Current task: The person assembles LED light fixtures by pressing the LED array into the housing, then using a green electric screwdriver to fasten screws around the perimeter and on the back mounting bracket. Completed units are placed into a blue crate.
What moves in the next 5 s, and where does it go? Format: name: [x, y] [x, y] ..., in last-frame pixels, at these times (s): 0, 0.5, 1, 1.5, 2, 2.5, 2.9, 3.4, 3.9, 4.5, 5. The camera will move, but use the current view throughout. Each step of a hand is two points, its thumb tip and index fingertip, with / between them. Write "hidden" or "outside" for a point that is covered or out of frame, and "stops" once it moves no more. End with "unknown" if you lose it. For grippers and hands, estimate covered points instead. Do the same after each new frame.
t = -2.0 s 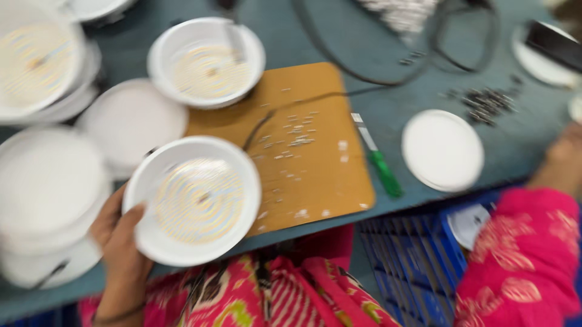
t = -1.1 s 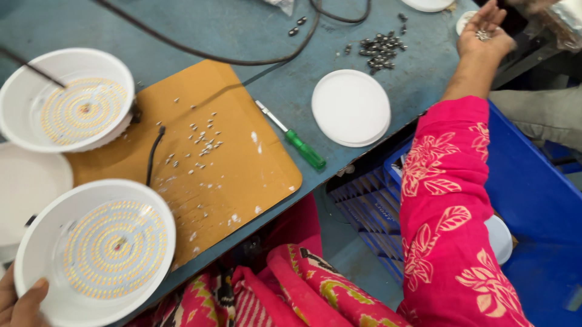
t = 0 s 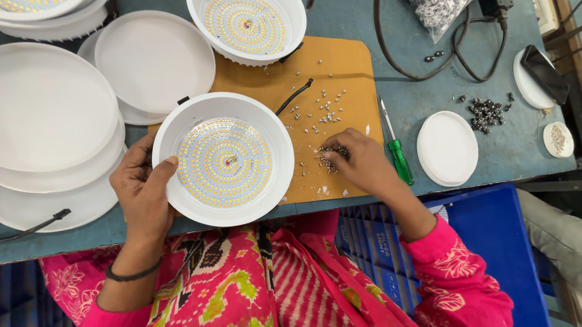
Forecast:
green electric screwdriver: outside outside outside outside outside outside outside outside outside [312, 37] [298, 40]
left hand: [173, 160]/[165, 131] [157, 173]/[143, 145] [205, 142]/[213, 124] [229, 152]/[226, 143] [230, 149]/[226, 140] [223, 152]/[219, 153] [229, 137]/[214, 133] [207, 144]/[194, 136] [205, 138]/[201, 129] [212, 150]/[201, 148] [209, 150]/[198, 146]
right hand: [326, 156]/[327, 149] [339, 139]/[336, 133] [252, 150]/[239, 146] [333, 138]/[326, 134] [272, 156]/[267, 147] [321, 153]/[322, 148] [309, 154]/[314, 152] unknown

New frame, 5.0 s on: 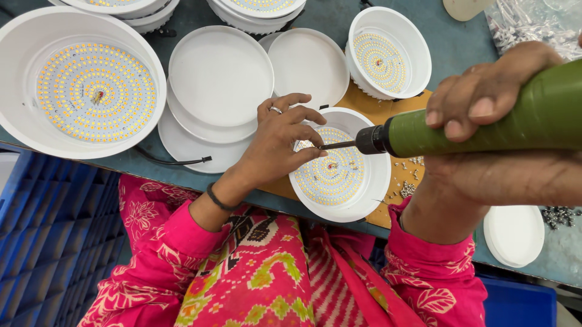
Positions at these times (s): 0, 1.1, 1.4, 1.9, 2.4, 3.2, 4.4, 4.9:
green electric screwdriver: [496, 118] [424, 75] [393, 70] [394, 74] [394, 71] [513, 146] [577, 212] [560, 221]
left hand: [321, 157]/[315, 151] [291, 155]/[300, 145] [289, 149]/[303, 142] [287, 152]/[307, 134] [332, 231]/[308, 182] [313, 179]/[309, 180] [327, 175]/[324, 166] [357, 198]/[352, 186]
right hand: outside/[506, 114] [487, 99]/[410, 53] [439, 96]/[374, 51] [429, 95]/[363, 52] [420, 94]/[360, 52] outside/[544, 97] outside/[559, 168] outside/[575, 177]

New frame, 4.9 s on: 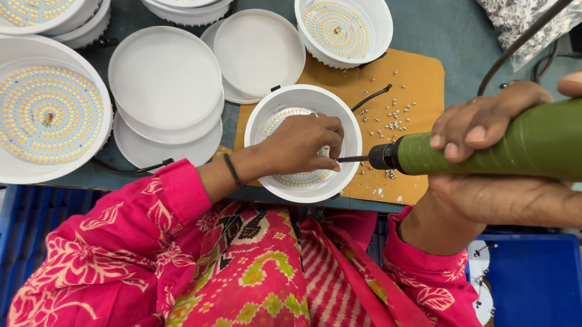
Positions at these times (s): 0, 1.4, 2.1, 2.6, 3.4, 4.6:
green electric screwdriver: [505, 145] [469, 114] [480, 131] [490, 159] [491, 147] [493, 141]
left hand: [334, 170]/[327, 159] [320, 175]/[336, 147] [320, 187]/[324, 159] [323, 194]/[324, 166] [326, 188]/[323, 160] [277, 150]/[258, 154]
right hand: outside/[542, 100] [539, 165]/[458, 88] outside/[476, 97] outside/[487, 130] outside/[488, 107] outside/[498, 138]

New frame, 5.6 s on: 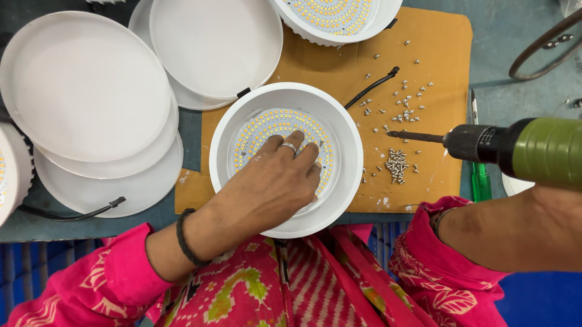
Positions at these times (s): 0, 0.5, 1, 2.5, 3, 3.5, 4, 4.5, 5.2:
white round lamp housing with LED board: [286, 160] [286, 160] [286, 160] [328, 136] [328, 134] [324, 133] [311, 139] [295, 150] [295, 150]
green electric screwdriver: [550, 153] [546, 155] [530, 161] [457, 31] [456, 39] [445, 40] [533, 63] [540, 139] [510, 139]
left hand: [308, 194]/[298, 174] [307, 191]/[298, 177] [294, 169]/[298, 161] [282, 110]/[285, 75] [283, 110]/[288, 74] [280, 108]/[284, 74] [275, 117]/[267, 77] [327, 237]/[321, 153] [337, 248]/[319, 138]
right hand: [549, 188]/[535, 187] [534, 191]/[526, 193] [571, 168]/[567, 169] outside outside outside outside outside outside/[546, 113]

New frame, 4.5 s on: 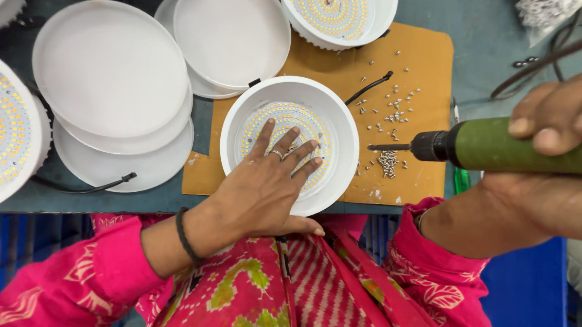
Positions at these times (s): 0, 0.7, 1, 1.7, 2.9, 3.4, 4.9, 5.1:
green electric screwdriver: [514, 145] [488, 145] [498, 150] [505, 164] [510, 154] [513, 153] [500, 109] [501, 110]
left hand: [319, 236]/[316, 156] [329, 247]/[314, 141] [332, 201]/[312, 138] [332, 141]/[323, 134] [330, 152]/[325, 146] [333, 163]/[324, 146] [320, 177]/[337, 145] [321, 177]/[338, 144]
right hand: outside/[559, 111] outside/[518, 123] outside/[529, 132] outside/[530, 153] outside/[497, 154] outside/[526, 126] outside/[512, 74] outside/[500, 75]

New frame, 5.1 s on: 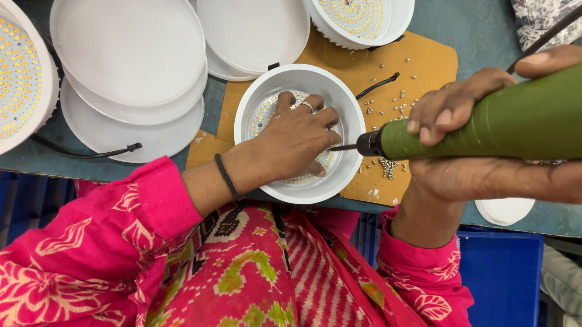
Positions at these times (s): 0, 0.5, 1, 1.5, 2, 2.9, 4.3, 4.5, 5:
green electric screwdriver: [491, 124] [486, 131] [488, 135] [475, 85] [512, 140] [518, 117] [486, 0] outside outside
left hand: [314, 176]/[334, 145] [316, 175]/[333, 146] [317, 175]/[335, 140] [319, 177]/[324, 153] [320, 156]/[323, 141] [313, 130]/[296, 114] [297, 105]/[309, 93] [296, 114]/[310, 92] [301, 121]/[308, 97]
right hand: outside/[493, 91] outside/[501, 89] outside/[497, 95] outside/[462, 72] outside/[565, 94] outside/[565, 97] outside outside [518, 4]/outside

